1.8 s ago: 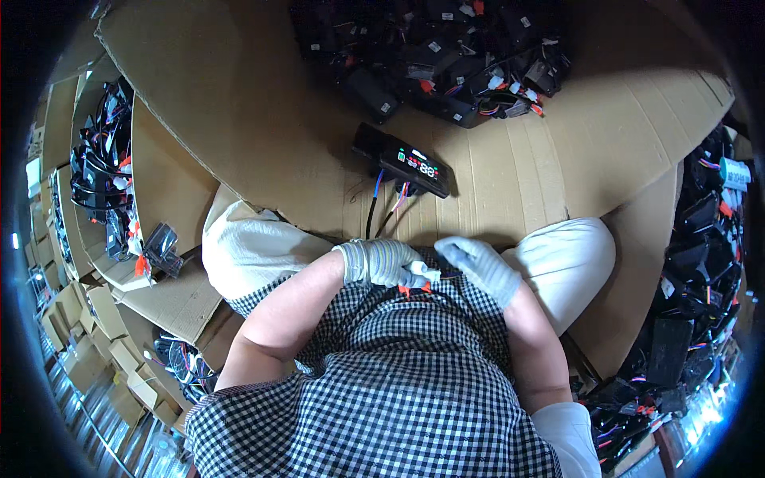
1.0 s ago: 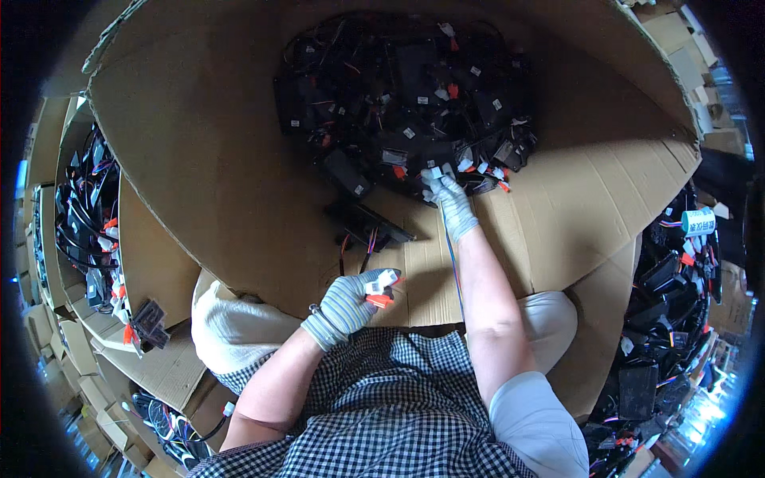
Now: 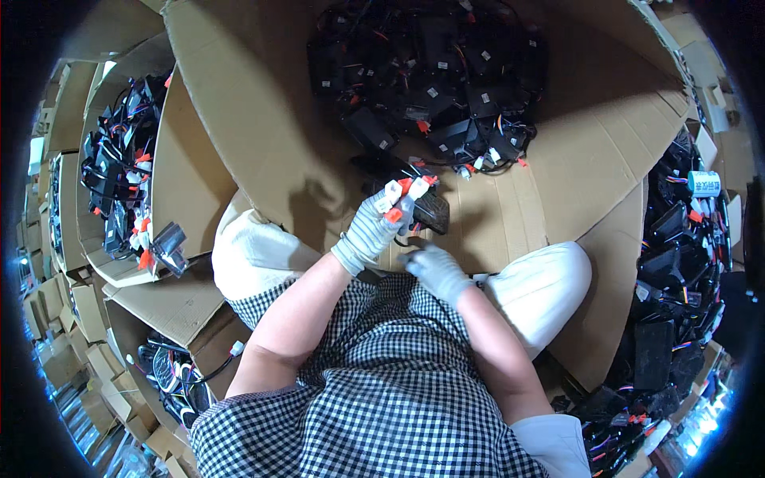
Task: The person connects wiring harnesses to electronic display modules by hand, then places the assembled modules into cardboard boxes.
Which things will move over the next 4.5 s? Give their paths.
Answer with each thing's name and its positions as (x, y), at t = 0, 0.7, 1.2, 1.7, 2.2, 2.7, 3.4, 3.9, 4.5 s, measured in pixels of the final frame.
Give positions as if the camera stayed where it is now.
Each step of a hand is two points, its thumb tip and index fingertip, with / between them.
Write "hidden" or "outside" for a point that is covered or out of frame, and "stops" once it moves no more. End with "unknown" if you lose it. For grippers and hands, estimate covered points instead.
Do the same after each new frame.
white test plug with colored wires: (410, 258) (419, 271) (409, 272) (459, 278) (609, 464) (519, 145) (453, 195) (487, 267) (444, 280)
black display module with harness: (380, 167) (383, 169) (381, 168) (382, 171) (384, 166) (383, 170) (370, 165) (368, 180) (375, 174)
black display module with harness: (428, 210) (426, 203) (424, 204) (423, 202) (425, 195) (426, 201) (410, 182) (424, 199) (429, 203)
black display module with harness: hidden hidden hidden hidden hidden (498, 136) (457, 163) (451, 183) (450, 181)
left hand: (402, 191)/(416, 195) (393, 268)/(408, 257) (385, 270)/(398, 257) (388, 255)/(394, 235) (393, 249)/(397, 231) (417, 266)/(419, 251) (419, 233)/(419, 210) (429, 269)/(444, 252) (417, 271)/(430, 261)
right hand: (413, 265)/(406, 259) (426, 278)/(427, 283) (416, 274)/(421, 279) (464, 286)/(442, 289) (611, 425)/(580, 429) (517, 151)/(511, 152) (454, 202)/(457, 201) (477, 283)/(466, 274) (447, 289)/(446, 292)

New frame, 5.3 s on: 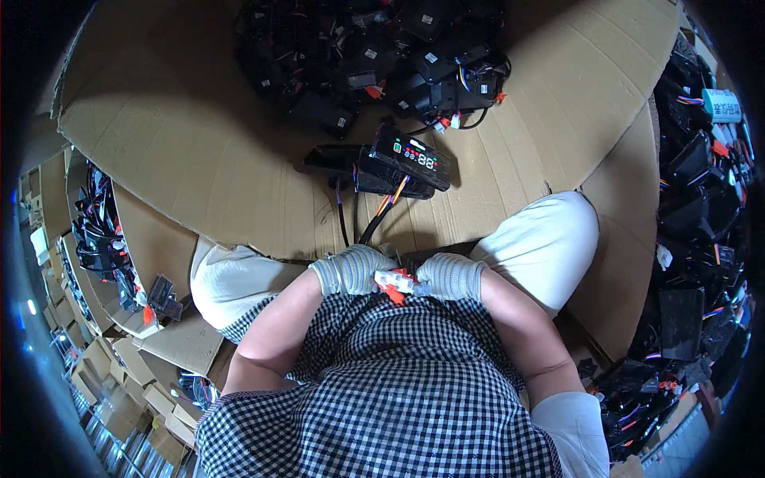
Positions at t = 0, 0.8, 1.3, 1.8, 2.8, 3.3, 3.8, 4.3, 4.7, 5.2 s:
white test plug with colored wires: (411, 286) (509, 71) (404, 174) (392, 225) (407, 223) (407, 225) (399, 259) (403, 243) (441, 240) (412, 222)
black display module with harness: (336, 160) hidden hidden hidden (324, 153) (327, 148) (329, 147) (336, 147) (307, 283) (79, 292)
black display module with harness: (411, 157) hidden hidden hidden (389, 140) (390, 137) (384, 134) (389, 136) hidden hidden
black display module with harness: hidden hidden (394, 155) (384, 193) (401, 182) (404, 178) (402, 181) (409, 177) (338, 293) hidden
left hand: (381, 286)/(393, 276) (406, 222)/(409, 199) (353, 164)/(354, 164) (332, 180)/(341, 165) (370, 215)/(371, 199) (376, 226)/(369, 201) (367, 263)/(361, 248) (375, 249)/(366, 233) (290, 232)/(275, 207) unknown
right hand: (415, 290)/(430, 288) (519, 67)/(514, 63) (417, 174)/(406, 173) (388, 231)/(395, 232) (411, 232)/(409, 233) (421, 214)/(410, 237) (388, 257)/(390, 277) (393, 240)/(393, 252) (439, 238)/(441, 250) (422, 224)/(419, 235)

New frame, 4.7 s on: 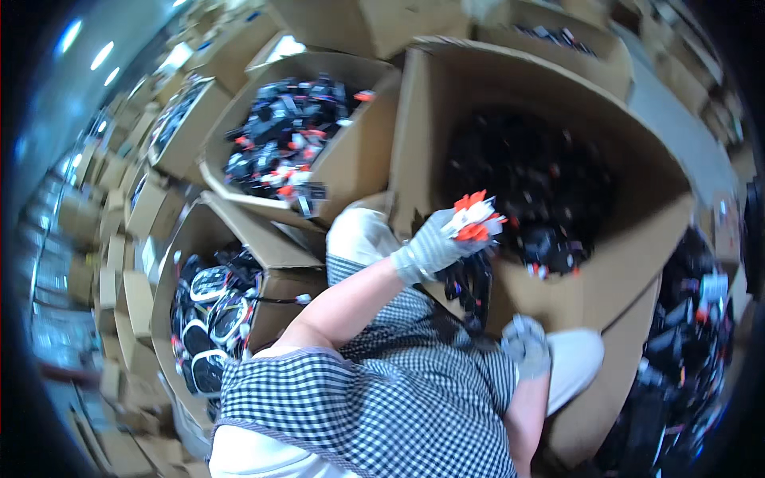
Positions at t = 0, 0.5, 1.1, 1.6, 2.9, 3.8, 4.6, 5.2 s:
white test plug with colored wires: (518, 323) (505, 303) (482, 318) (484, 296) (508, 311) (503, 319) (479, 332) (554, 255)
black display module with harness: (460, 275) (283, 110) hidden hidden hidden hidden hidden hidden
left hand: (484, 239)/(488, 221) (183, 10)/(190, 9) (448, 165)/(458, 139) (497, 273)/(504, 261) (482, 315)/(486, 306) (487, 319)/(490, 308) (457, 345)/(460, 339) (481, 335)/(480, 330)
right hand: (518, 320)/(512, 331) (511, 307)/(502, 315) (485, 325)/(484, 326) (487, 298)/(487, 311) (514, 316)/(500, 323) (511, 322)/(499, 334) (484, 327)/(478, 338) (553, 254)/(548, 262)

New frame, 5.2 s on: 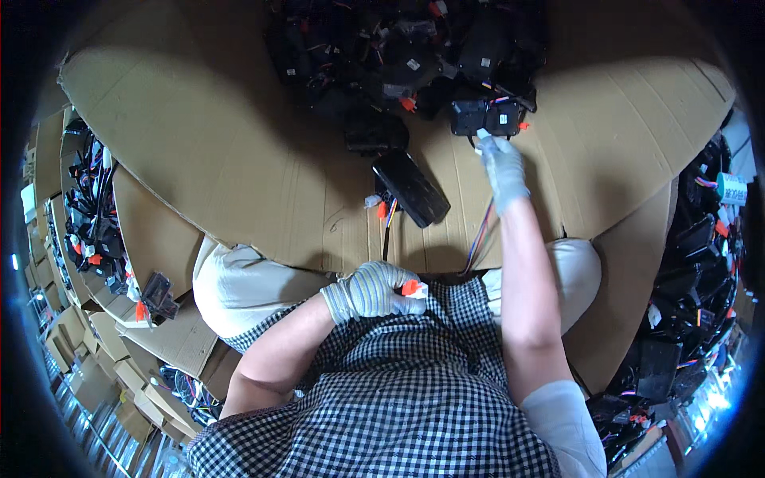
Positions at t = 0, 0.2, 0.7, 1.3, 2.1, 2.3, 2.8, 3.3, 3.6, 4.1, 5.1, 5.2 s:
white test plug with colored wires: (483, 136) (469, 135) (436, 295) (471, 295) (451, 291) (456, 302) (450, 321) (445, 311) (446, 289) (479, 155) (441, 278) (458, 273)
black display module with harness: (411, 188) (422, 187) (407, 194) (404, 210) (403, 187) (402, 189) (389, 193) (395, 203) (399, 209) (405, 201) (404, 215) (403, 216)
black display module with harness: (469, 117) (482, 120) (456, 172) (457, 236) (456, 207) (449, 186) (450, 171) (418, 174) (353, 182) (366, 165) (350, 206) (354, 203)
black display module with harness: (502, 118) (502, 118) (502, 118) (502, 118) (502, 118) (502, 118) (502, 118) (502, 118) (502, 118) (484, 122) (448, 269) (444, 263)
left hand: (421, 305)/(420, 292) (425, 283)/(425, 271) (434, 307)/(450, 279) (436, 289)/(444, 274) (423, 304)/(435, 286) (419, 309)/(436, 294) (421, 319)/(444, 312) (420, 309)/(438, 301) (407, 266)/(402, 245) (419, 277)/(417, 252) (423, 254)/(426, 234) (427, 255)/(430, 241)
right hand: (480, 137)/(477, 146) (461, 133)/(466, 144) (425, 301)/(427, 292) (482, 302)/(465, 307) (461, 244)/(461, 244) (437, 195)/(453, 188) (471, 188)/(461, 173) (447, 205)/(438, 200) (464, 270)/(453, 268) (478, 157)/(486, 158) (443, 294)/(431, 285) (458, 285)/(447, 275)

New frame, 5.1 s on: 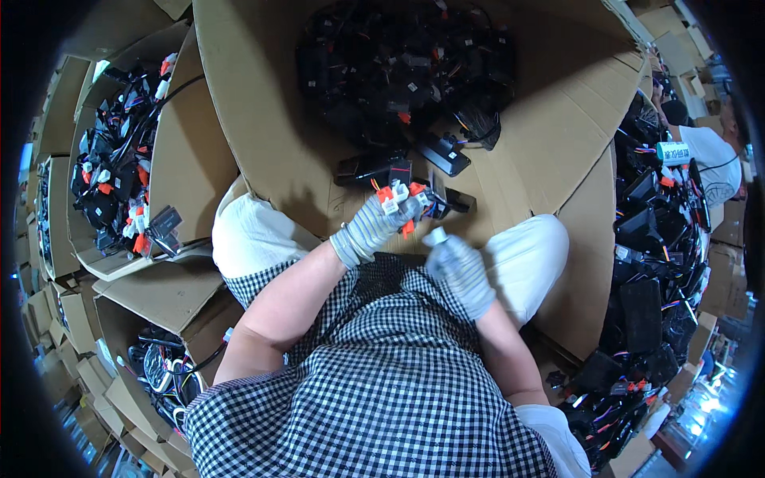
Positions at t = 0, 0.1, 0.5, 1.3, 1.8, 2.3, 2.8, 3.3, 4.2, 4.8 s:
white test plug with colored wires: (436, 237) (451, 230) (436, 249) (430, 252) (484, 141) (426, 164) (409, 233) (430, 207) (416, 257) (413, 259)
black display module with harness: (366, 168) (370, 165) (373, 163) (378, 159) (379, 161) (384, 148) (376, 154) (366, 160) (372, 158) (372, 155)
black display module with harness: (449, 198) (447, 192) (442, 183) (450, 169) (450, 156) (423, 160) hidden hidden hidden hidden
black display module with harness: (441, 153) (441, 153) (441, 153) (441, 153) (445, 159) (437, 155) (434, 201) (452, 186) stops
left hand: (424, 206)/(424, 198) (428, 207)/(427, 203) (423, 250)/(429, 241) (423, 259)/(419, 252) (425, 262)/(416, 260) (401, 192)/(402, 195) (365, 164)/(368, 169) (420, 198)/(421, 200) (395, 273)/(388, 262) (389, 271)/(396, 257)
right hand: (440, 248)/(427, 246) (452, 238)/(441, 236) (443, 248)/(439, 257) (434, 250)/(433, 263) (476, 139)/(474, 139) (428, 173)/(428, 174) (415, 245)/(415, 243) (441, 211)/(429, 224) (408, 262)/(405, 269) (404, 265)/(402, 269)

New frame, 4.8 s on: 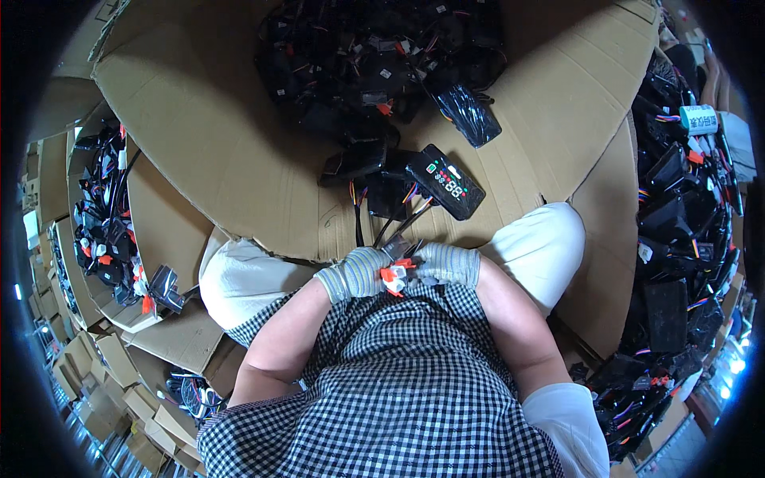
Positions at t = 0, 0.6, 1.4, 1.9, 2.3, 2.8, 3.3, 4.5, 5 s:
white test plug with colored wires: (414, 265) (427, 93) (392, 250) (427, 258) (424, 281) (423, 281) (415, 287) (403, 289) (451, 219)
black display module with harness: (353, 161) (357, 159) (353, 182) (345, 198) (346, 206) (339, 190) (344, 197) (341, 198) hidden
black display module with harness: (446, 182) (437, 169) hidden hidden hidden hidden hidden hidden hidden
black display module with harness: hidden (408, 86) (438, 190) (439, 210) (437, 218) (436, 201) (436, 209) (432, 213) (375, 332)
left hand: (390, 282)/(396, 265) (411, 251)/(412, 240) (384, 224)/(393, 209) (366, 249)/(384, 246) (393, 276)/(399, 267) (378, 264)/(382, 253) (376, 273)/(377, 268) (395, 286)/(393, 281) (276, 310)/(299, 268)
right hand: (405, 274)/(404, 277) (423, 90)/(425, 102) (396, 257)/(396, 250) (431, 274)/(420, 274) (431, 291)/(430, 283) (439, 291)/(429, 296) (427, 292)/(432, 288) (416, 290)/(426, 287) (452, 226)/(451, 231)

